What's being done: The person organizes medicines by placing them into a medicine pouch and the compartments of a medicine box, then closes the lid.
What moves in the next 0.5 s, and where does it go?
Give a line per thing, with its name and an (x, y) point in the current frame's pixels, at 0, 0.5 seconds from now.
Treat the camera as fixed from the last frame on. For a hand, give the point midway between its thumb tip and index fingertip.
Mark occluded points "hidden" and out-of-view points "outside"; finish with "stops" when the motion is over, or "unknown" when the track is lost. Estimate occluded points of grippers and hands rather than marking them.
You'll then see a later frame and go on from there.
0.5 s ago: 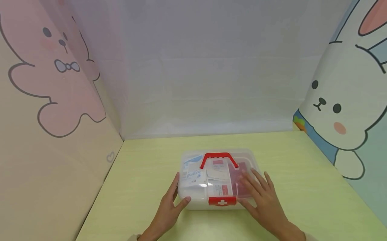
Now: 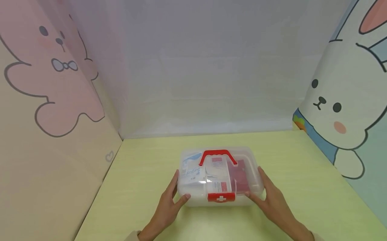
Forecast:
clear plastic medicine box with red handle: (220, 176) (219, 165)
left hand: (184, 181) (185, 170)
right hand: (251, 178) (249, 167)

